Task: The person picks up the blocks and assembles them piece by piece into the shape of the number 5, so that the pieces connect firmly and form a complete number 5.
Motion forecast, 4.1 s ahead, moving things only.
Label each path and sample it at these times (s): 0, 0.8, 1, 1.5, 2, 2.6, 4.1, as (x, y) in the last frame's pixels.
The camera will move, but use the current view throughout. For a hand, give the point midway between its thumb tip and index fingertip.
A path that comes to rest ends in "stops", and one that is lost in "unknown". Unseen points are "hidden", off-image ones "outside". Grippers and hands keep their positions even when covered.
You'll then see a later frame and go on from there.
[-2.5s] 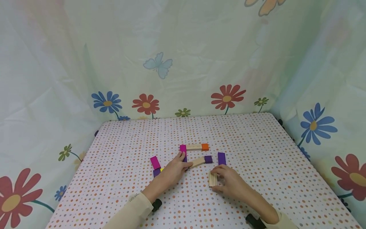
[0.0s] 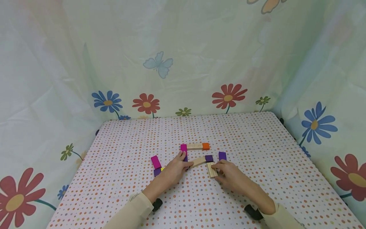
long purple block: (222, 156) (222, 156) (222, 156) (223, 158) (223, 158) (223, 160) (223, 190)
right hand: (221, 174) (222, 170) (225, 164) (228, 159) (228, 159) (229, 160) (228, 193)

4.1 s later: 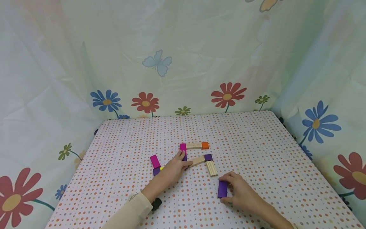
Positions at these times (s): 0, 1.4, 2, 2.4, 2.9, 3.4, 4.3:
long purple block: (222, 189) (215, 185) (213, 184) stops
right hand: (227, 192) (223, 190) (221, 188) (221, 187) (220, 188) (220, 187) (220, 163)

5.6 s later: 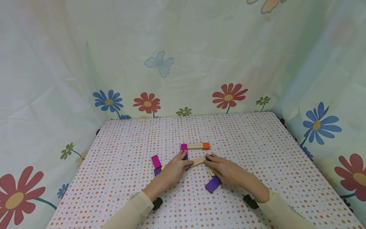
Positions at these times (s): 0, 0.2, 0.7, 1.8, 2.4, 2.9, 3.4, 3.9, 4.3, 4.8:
long magenta block: (156, 162) (156, 162) hidden (157, 163) (156, 164) (156, 159) (172, 172) (185, 194) (189, 196) (189, 195)
left hand: (199, 165) (198, 162) (181, 151) (165, 164) (164, 164) (166, 160) (182, 172) (195, 195) (199, 196) (197, 193)

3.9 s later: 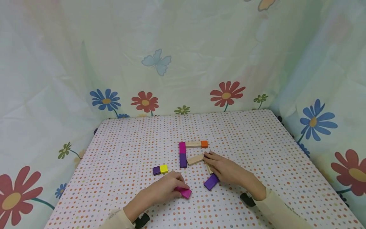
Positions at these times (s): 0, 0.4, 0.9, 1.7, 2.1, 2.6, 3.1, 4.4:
long magenta block: (184, 192) (188, 193) (187, 192) (197, 192) (200, 193) stops
left hand: (194, 192) (198, 194) (196, 191) (206, 194) (208, 194) (210, 194) (210, 193) (171, 169)

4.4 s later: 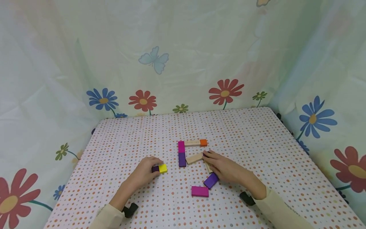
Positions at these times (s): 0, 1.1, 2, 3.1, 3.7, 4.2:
small dark purple square block: (156, 169) (152, 168) (167, 174) (175, 188) (176, 187) (181, 185)
left hand: (170, 169) (165, 168) (180, 173) (188, 189) (182, 186) (188, 185)

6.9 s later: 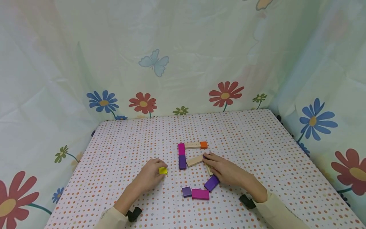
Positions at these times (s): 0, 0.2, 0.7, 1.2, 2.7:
small yellow square block: (163, 170) (163, 170) (163, 171) (168, 175) (178, 189)
left hand: (175, 171) (174, 172) (175, 172) (179, 176) (190, 191)

